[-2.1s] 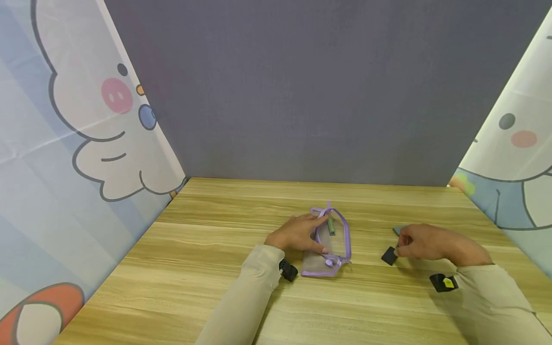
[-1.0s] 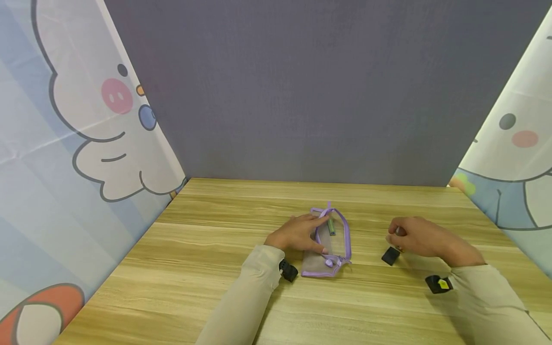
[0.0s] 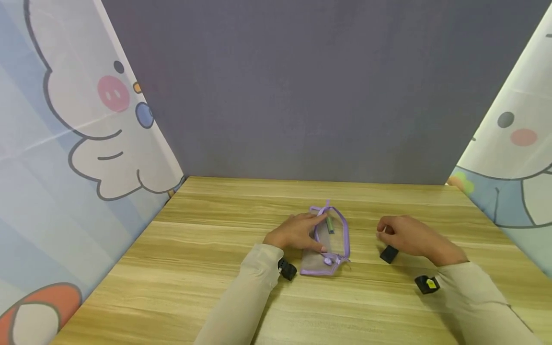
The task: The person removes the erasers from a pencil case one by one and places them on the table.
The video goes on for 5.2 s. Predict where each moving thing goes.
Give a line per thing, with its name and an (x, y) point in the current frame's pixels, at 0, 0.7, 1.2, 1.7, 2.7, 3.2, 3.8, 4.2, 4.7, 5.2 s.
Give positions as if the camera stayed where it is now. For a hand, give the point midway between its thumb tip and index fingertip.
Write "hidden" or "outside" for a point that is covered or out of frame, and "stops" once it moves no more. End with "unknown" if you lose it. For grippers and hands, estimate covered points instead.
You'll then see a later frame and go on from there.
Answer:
green and gray eraser: (330, 226) (330, 226) (330, 226) (330, 226) (332, 229) (333, 229) (333, 231) (336, 231) stops
right hand: (381, 239) (355, 229) (341, 228) (337, 227) (332, 229) (332, 231) (335, 234) (334, 235) (334, 238) (336, 242)

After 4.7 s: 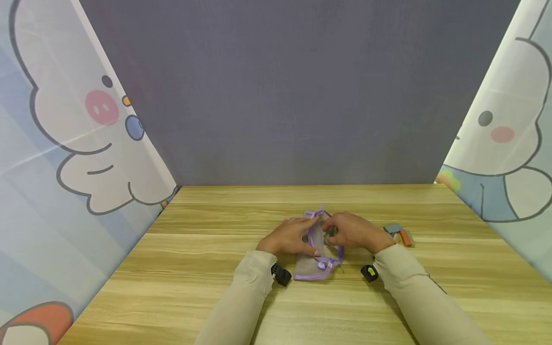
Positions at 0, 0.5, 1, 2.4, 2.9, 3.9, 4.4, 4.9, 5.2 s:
green and gray eraser: (329, 235) (331, 237) (332, 238) (334, 238) (334, 237) (335, 232) (339, 230) (342, 226) (343, 225)
right hand: (326, 240) (328, 244) (330, 249) (331, 247) (331, 247) (332, 238) (337, 234) (340, 233) (342, 231)

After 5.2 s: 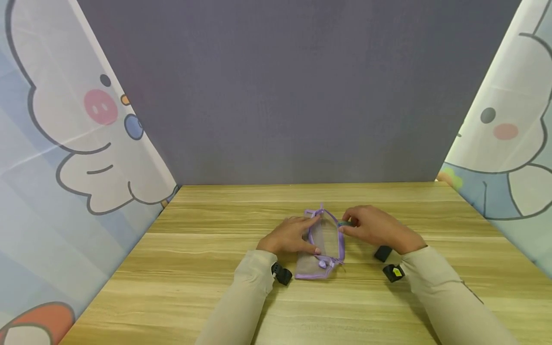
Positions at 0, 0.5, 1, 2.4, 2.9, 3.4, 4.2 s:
green and gray eraser: (345, 224) (347, 222) (352, 219) (363, 217) (367, 217) (370, 217) (372, 218)
right hand: (343, 230) (346, 228) (352, 227) (363, 222) (368, 223) (371, 222) (374, 226)

